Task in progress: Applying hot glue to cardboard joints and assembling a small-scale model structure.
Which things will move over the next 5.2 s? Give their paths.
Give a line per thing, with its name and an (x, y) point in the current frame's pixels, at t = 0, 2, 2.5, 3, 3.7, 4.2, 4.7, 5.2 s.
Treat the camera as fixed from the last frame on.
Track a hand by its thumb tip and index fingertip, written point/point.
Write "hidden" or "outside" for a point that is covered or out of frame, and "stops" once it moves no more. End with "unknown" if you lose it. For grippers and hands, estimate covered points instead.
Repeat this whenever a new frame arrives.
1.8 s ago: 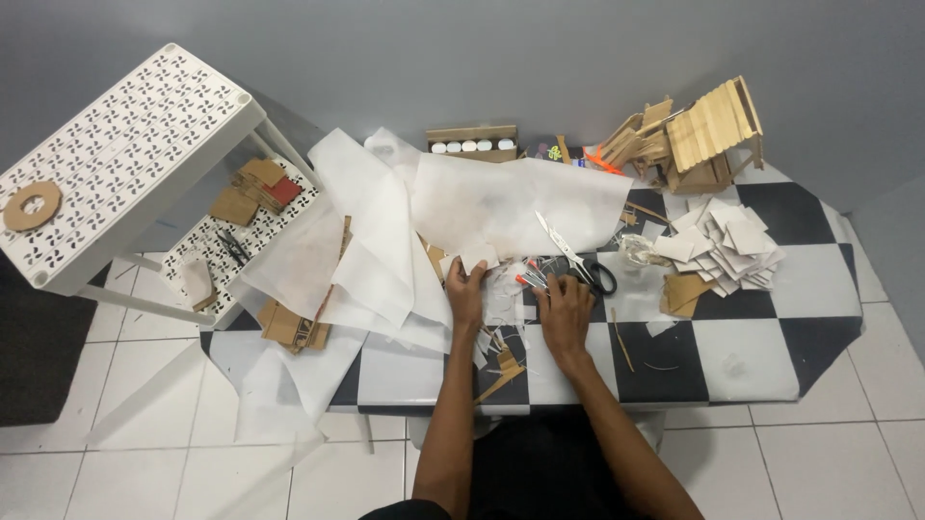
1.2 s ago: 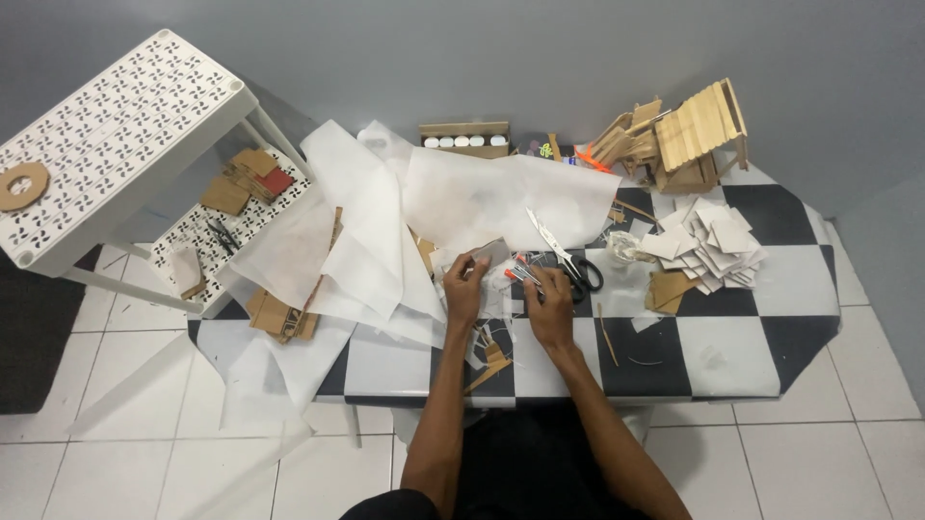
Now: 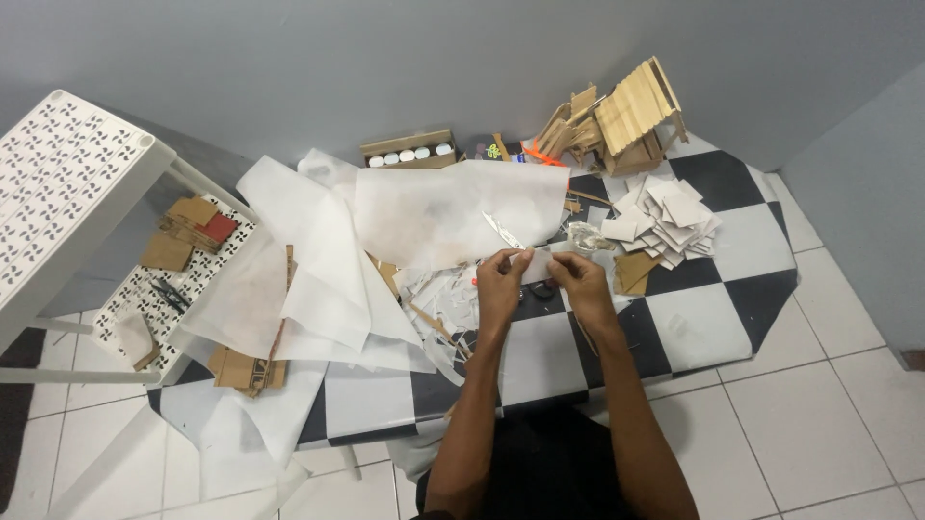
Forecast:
white-covered cardboard square: (536, 264) (672, 271) stops
translucent white sheet: (457, 211) (457, 211) (457, 211) (461, 211) (467, 164) (449, 139) (371, 92) (403, 241)
left hand: (532, 251)/(528, 252) (545, 271)/(556, 248) (475, 276)/(487, 257) (425, 279)/(431, 274) (453, 265)/(448, 252) (466, 263)/(445, 234) (424, 251)/(428, 249) (430, 285)/(440, 265)
right hand: (547, 263)/(544, 259) (564, 274)/(563, 260) (490, 269)/(481, 248) (461, 260)/(452, 248) (510, 196)/(505, 207) (514, 183)/(502, 177) (481, 175)/(472, 172) (460, 269)/(444, 262)

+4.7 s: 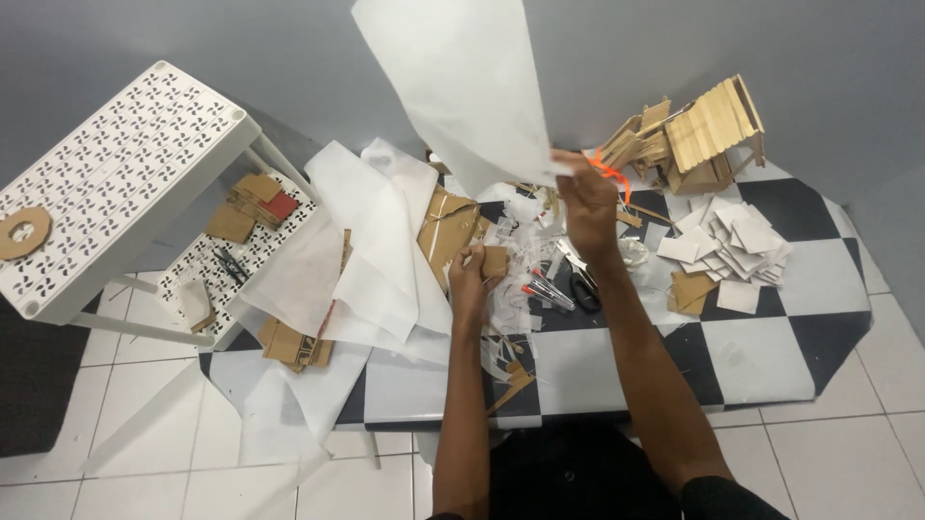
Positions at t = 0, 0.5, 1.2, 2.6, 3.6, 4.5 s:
translucent white sheet: (462, 84) (460, 236) (465, 243) (520, 211) (514, 169) (502, 180)
small brown cardboard square: (493, 261) hidden hidden (496, 235) hidden (502, 258)
left hand: (481, 249)/(483, 247) (484, 283)/(494, 264) (482, 294)/(492, 280) (475, 229)/(492, 235) (509, 173)/(484, 166) (508, 266)/(484, 240)
right hand: (557, 177)/(548, 172) (512, 270)/(496, 262) (531, 266)/(549, 252) (516, 258)/(510, 235) (567, 189)/(570, 170) (564, 219)/(575, 208)

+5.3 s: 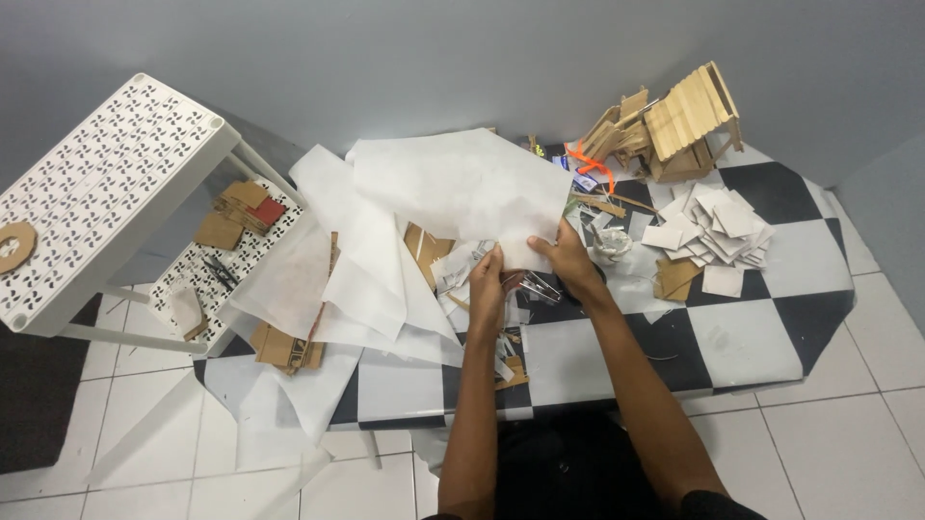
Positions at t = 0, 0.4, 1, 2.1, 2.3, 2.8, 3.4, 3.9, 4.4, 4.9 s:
translucent white sheet: (465, 185) (467, 187) (483, 173) (489, 184) (484, 184) stops
small brown cardboard square: (520, 256) (522, 255) (541, 213) (546, 238) stops
left hand: (498, 249)/(510, 245) (517, 252)/(513, 241) (534, 210)/(530, 192) (528, 241)/(529, 227) (514, 240)/(521, 225) (525, 247)/(520, 231) (527, 248)/(526, 230) (528, 250)/(531, 230) (531, 253)/(532, 232) (537, 254)/(534, 233)
right hand: (526, 239)/(538, 217) (524, 237)/(538, 217) (542, 197)/(555, 184) (542, 227)/(555, 209) (542, 231)/(560, 207) (545, 234)/(563, 206) (547, 234)/(565, 205) stops

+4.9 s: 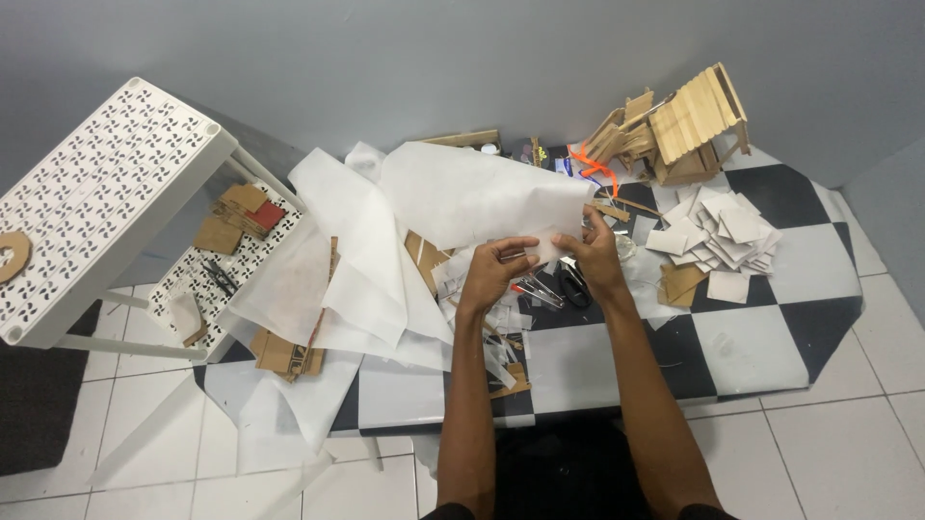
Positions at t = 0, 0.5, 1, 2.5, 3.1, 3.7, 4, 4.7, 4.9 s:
orange-tipped metal stapler: (538, 290) (538, 290) (538, 290) (553, 274) (552, 272) (551, 268) (549, 271) (565, 282) (556, 276)
translucent white sheet: (484, 195) (484, 195) (479, 197) (481, 199) (482, 199) (479, 198) (473, 205) (466, 211) (464, 209)
left hand: (540, 260)/(537, 238) (542, 264)/(539, 240) (529, 252)/(521, 228) (545, 255)/(532, 232) (536, 247)/(537, 233) (533, 247)/(534, 235) (533, 250)/(534, 236) (524, 250)/(522, 239) (527, 250)/(526, 238)
right hand: (550, 236)/(567, 203) (551, 236)/(566, 204) (552, 261)/(557, 245) (553, 272)/(544, 271) (552, 272)/(546, 272) (552, 267)/(542, 269) (551, 270)/(543, 272) (563, 279)/(562, 293) (558, 273)/(554, 286)

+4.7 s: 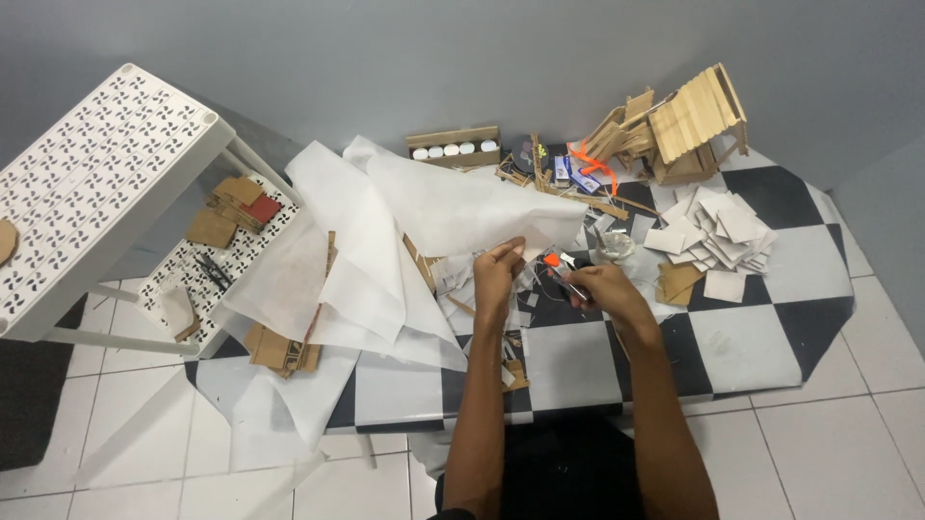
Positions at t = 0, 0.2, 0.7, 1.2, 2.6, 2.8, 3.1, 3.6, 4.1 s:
orange-tipped metal stapler: (565, 277) (556, 271) (554, 270) (548, 273) (587, 244) (588, 244) (592, 244) stops
left hand: (523, 245)/(521, 234) (527, 245)/(526, 233) (532, 251)/(532, 237) (525, 247)/(529, 235) (535, 260)/(508, 245) (533, 258)/(506, 241) (526, 255)/(506, 243) (518, 250)/(508, 244) (515, 247)/(505, 242)
right hand: (563, 275)/(561, 288) (558, 269)/(553, 282) (553, 269)/(546, 274) (551, 270)/(544, 275) (545, 261)/(560, 243) (547, 261)/(563, 244) (550, 257)/(568, 243) (553, 258)/(571, 249) (554, 257)/(573, 253)

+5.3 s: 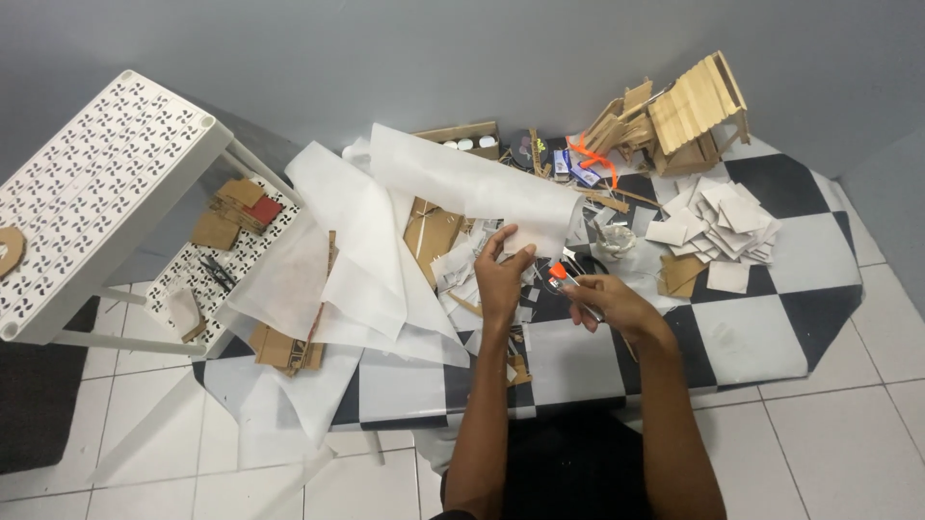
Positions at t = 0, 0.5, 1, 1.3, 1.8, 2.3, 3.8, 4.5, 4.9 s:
orange-tipped metal stapler: (574, 289) (568, 267) (567, 265) (565, 267) (571, 268) (555, 270) (559, 273) (554, 261) (556, 262)
left hand: (535, 248)/(515, 226) (540, 252)/(519, 232) (543, 257)/(524, 238) (543, 259)/(527, 242) (522, 256)/(505, 239) (523, 256)/(506, 240) (513, 256)/(498, 239) (528, 256)/(512, 239) (531, 259)/(516, 242)
right hand: (562, 290)/(557, 298) (557, 257)/(559, 278) (555, 256)/(557, 275) (552, 255)/(556, 274) (552, 262)/(566, 281) (534, 256)/(548, 282) (542, 263)/(552, 288) (538, 249)/(544, 270) (542, 252)/(550, 270)

